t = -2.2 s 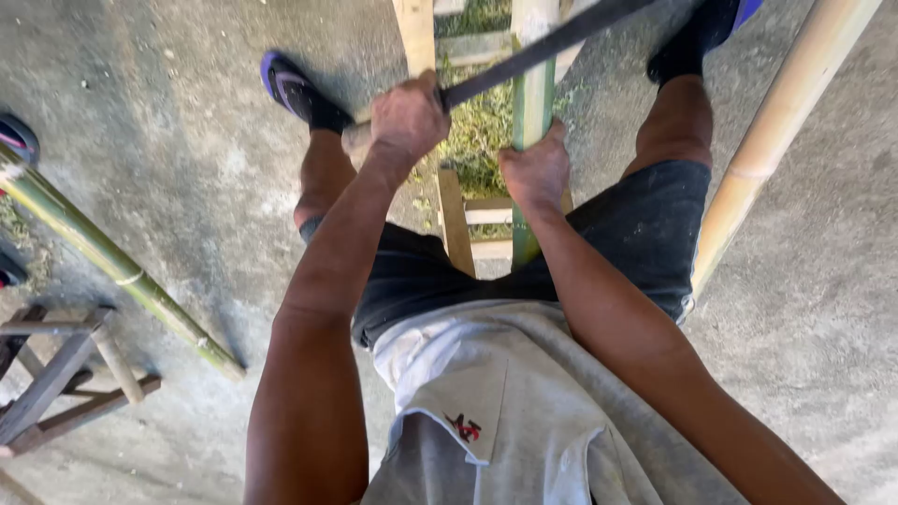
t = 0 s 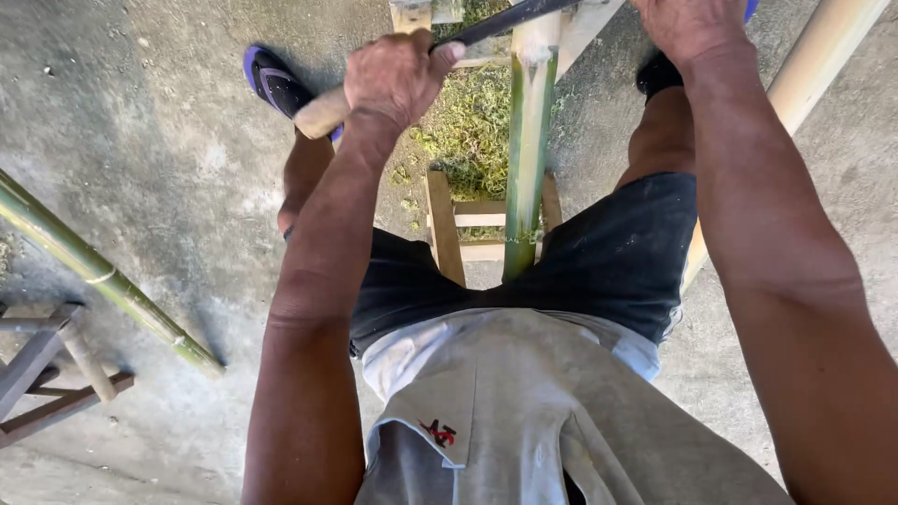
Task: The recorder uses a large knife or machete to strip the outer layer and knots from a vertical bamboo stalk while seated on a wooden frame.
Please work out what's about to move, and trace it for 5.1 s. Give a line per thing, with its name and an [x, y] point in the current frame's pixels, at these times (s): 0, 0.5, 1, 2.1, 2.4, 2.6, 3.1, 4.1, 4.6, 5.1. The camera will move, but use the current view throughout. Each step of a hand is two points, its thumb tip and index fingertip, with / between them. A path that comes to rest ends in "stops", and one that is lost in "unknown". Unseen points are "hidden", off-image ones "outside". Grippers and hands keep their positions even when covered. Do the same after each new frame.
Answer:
machete with wooden handle: [491, 27] [508, 38] [505, 31] [512, 94] [532, 38] [517, 41] [531, 84] [524, 40] [521, 53] [519, 40]
left hand: [461, 51]/[424, 67] [462, 75]/[422, 84] [470, 44]/[430, 63] [474, 113]/[435, 133] [468, 69]/[443, 86] [471, 73]/[449, 91] [476, 121]/[459, 135] [465, 63]/[433, 82] [463, 89]/[431, 103] [475, 70]/[436, 89]

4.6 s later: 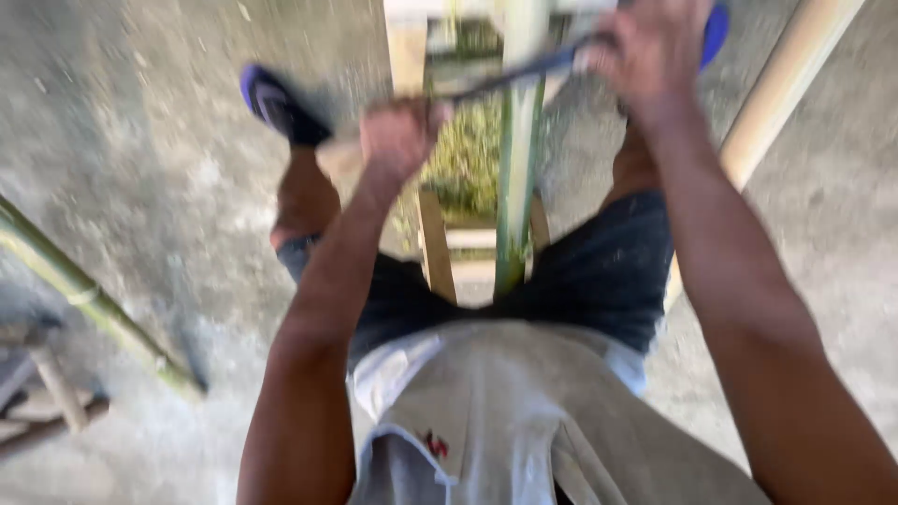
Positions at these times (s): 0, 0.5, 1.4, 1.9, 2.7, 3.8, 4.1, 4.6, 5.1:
machete with wooden handle: [502, 81] [500, 70] [514, 65] [510, 37] [503, 82] [506, 56] [505, 78] [506, 71] [497, 199]
left hand: [448, 114]/[419, 127] [460, 96]/[422, 114] [467, 87]/[427, 106] [469, 81]/[428, 104] [462, 104]/[426, 122] [459, 78]/[426, 92] [455, 108]/[429, 119] [457, 113]/[436, 127] [448, 235]/[433, 224]

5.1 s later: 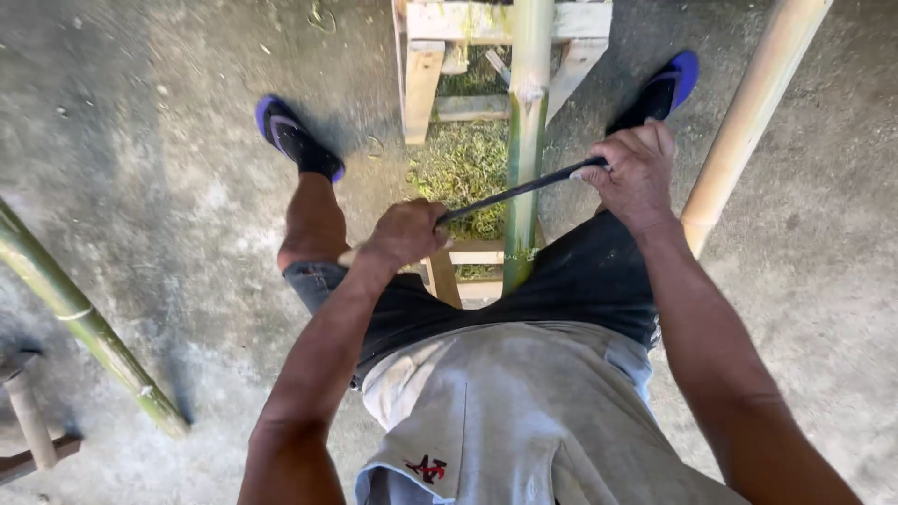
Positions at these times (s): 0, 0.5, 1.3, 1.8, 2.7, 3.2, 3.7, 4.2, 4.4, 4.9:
machete with wooden handle: [498, 198] [460, 254] [458, 264] [459, 265] [457, 274] [459, 273] [456, 270] [448, 269] [439, 264] [446, 275]
left hand: [451, 232]/[437, 222] [434, 375]/[416, 312] [433, 382]/[430, 317] [435, 380]/[432, 316] [444, 391]/[439, 317] [442, 390]/[439, 316] [446, 383]/[440, 315] [434, 370]/[424, 308] [441, 377]/[422, 310] [420, 381]/[419, 317]
right hand: [571, 175]/[591, 151] [504, 193]/[518, 177] [491, 154]/[489, 165] [491, 156]/[487, 166] [488, 159]/[489, 169] [492, 160]/[490, 168] [489, 159]/[487, 168] [480, 146]/[482, 154] [465, 138]/[466, 140] [486, 161]/[484, 170]

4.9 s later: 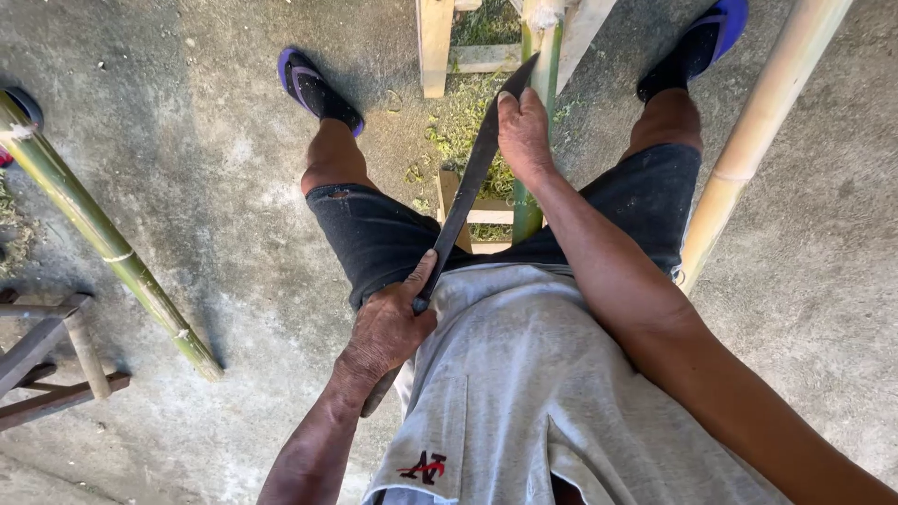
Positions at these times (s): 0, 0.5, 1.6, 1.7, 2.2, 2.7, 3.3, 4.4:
machete with wooden handle: [457, 213] [458, 205] [419, 165] [420, 162] [418, 161] [428, 162] [427, 180] [527, 85]
partly stripped green bamboo stalk: [543, 81] [543, 81] [543, 81] [543, 81] [543, 81] [543, 81] [543, 81] [535, 48]
left hand: [427, 317]/[428, 252] [434, 301]/[429, 235] [369, 248]/[381, 196] [374, 247]/[384, 195] [366, 239]/[380, 188] [375, 247]/[387, 191] [378, 261]/[389, 206] [456, 150]/[434, 146]
right hand: [503, 95]/[501, 106] [498, 82]/[496, 95] [502, 60]/[495, 68] [503, 63]/[495, 73] [507, 69]/[502, 76] [510, 70]/[511, 69] [506, 74]/[500, 80] [513, 110]/[553, 87]

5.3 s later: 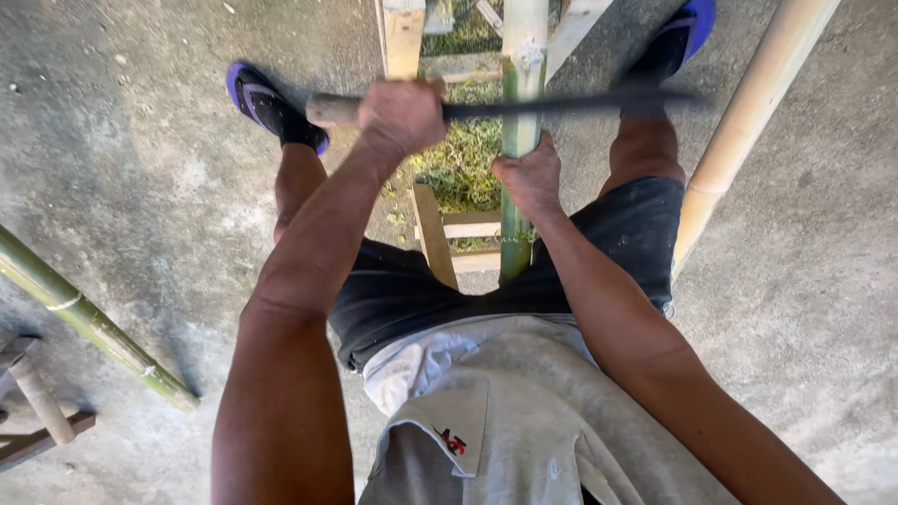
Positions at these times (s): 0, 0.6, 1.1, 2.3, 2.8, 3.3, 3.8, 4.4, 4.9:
machete with wooden handle: [505, 109] [513, 107] [524, 96] [487, 78] [486, 148] [465, 274] [465, 283] [474, 275] [473, 269]
partly stripped green bamboo stalk: [522, 123] [521, 124] [517, 119] [516, 110] [527, 138] [539, 240] stops
left hand: [440, 116]/[426, 108] [443, 108]/[430, 104] [448, 101]/[432, 96] [429, 119]/[416, 113] [438, 222]/[420, 204] [444, 378]/[424, 326] [463, 400]/[448, 338] [472, 396]/[458, 332] [471, 395]/[458, 334]
right hand: [501, 161]/[515, 136] [498, 157]/[513, 132] [500, 158]/[515, 132] [499, 156]/[515, 131] [502, 152]/[521, 132] [521, 140]/[528, 142] [503, 122]/[493, 137] [508, 121]/[499, 132] [508, 117]/[498, 123]

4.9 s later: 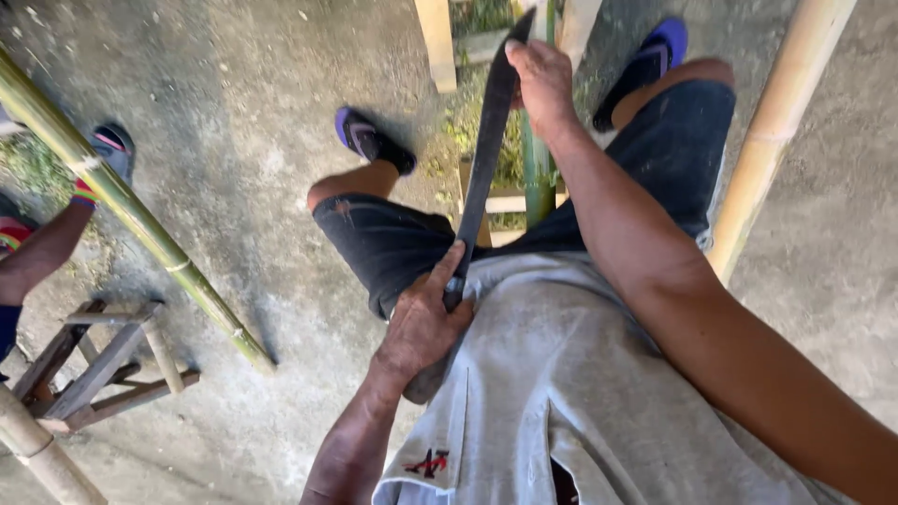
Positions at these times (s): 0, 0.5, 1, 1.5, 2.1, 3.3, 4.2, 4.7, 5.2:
machete with wooden handle: [476, 192] [474, 190] [472, 190] [448, 199] [375, 192] [386, 206] [383, 132] [405, 123] [413, 108]
partly stripped green bamboo stalk: [537, 154] [537, 154] [537, 154] [537, 154] [509, 96] [521, 97] [514, 82] [514, 55] [515, 46]
left hand: [467, 307]/[454, 245] [467, 304]/[454, 243] [463, 309]/[450, 245] [440, 307]/[422, 248] [410, 299]/[403, 255] [410, 288]/[414, 241] [427, 198]/[427, 198] [439, 193]/[438, 187] [448, 186]/[443, 181]
right hand: [511, 53]/[504, 62] [508, 57]/[501, 66] [504, 56]/[499, 67] [495, 39]/[493, 52] [505, 90]/[524, 81] [510, 164]/[531, 133] [511, 156]/[513, 130] [499, 150]/[518, 128] [486, 136]/[523, 120]

